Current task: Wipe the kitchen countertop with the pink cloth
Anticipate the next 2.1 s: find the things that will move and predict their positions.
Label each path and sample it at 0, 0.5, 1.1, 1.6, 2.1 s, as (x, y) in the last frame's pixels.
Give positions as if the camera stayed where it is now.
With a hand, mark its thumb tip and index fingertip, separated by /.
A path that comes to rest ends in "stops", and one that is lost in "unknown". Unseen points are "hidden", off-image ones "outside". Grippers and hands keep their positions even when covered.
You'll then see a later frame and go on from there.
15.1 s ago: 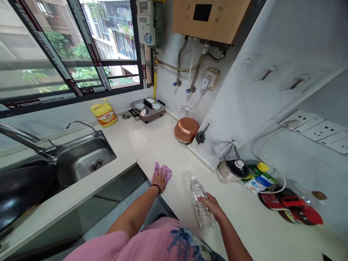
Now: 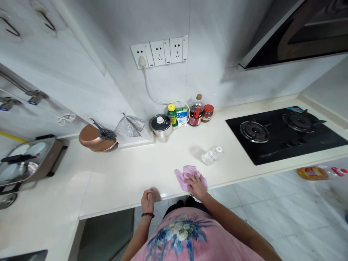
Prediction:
pink cloth: (190, 178) (230, 171) stops
clear plastic bottle: (212, 155) (212, 155) (212, 155) (188, 148) (179, 151)
left hand: (150, 191)/(154, 193) (185, 173)/(182, 166) (218, 161)/(209, 146) (194, 151)/(186, 141) (184, 156)/(167, 144)
right hand: (190, 187)/(185, 183) (227, 175)/(226, 166) (226, 178)/(223, 164) (223, 177)/(222, 163) (225, 176)/(225, 164)

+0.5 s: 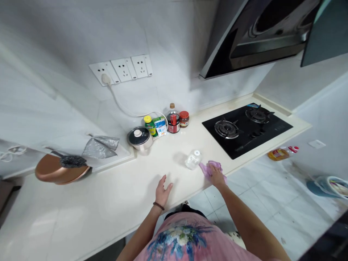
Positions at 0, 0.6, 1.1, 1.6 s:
clear plastic bottle: (193, 159) (194, 159) (170, 157) (161, 161)
left hand: (171, 183)/(167, 177) (199, 163)/(189, 151) (176, 159)/(166, 150) (167, 166)/(147, 157)

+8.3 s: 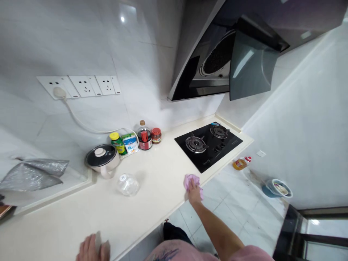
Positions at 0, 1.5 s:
pink cloth: (193, 186) (162, 213)
left hand: (104, 247)/(102, 229) (101, 245)/(95, 235)
right hand: (188, 190)/(186, 182) (165, 226)/(155, 220)

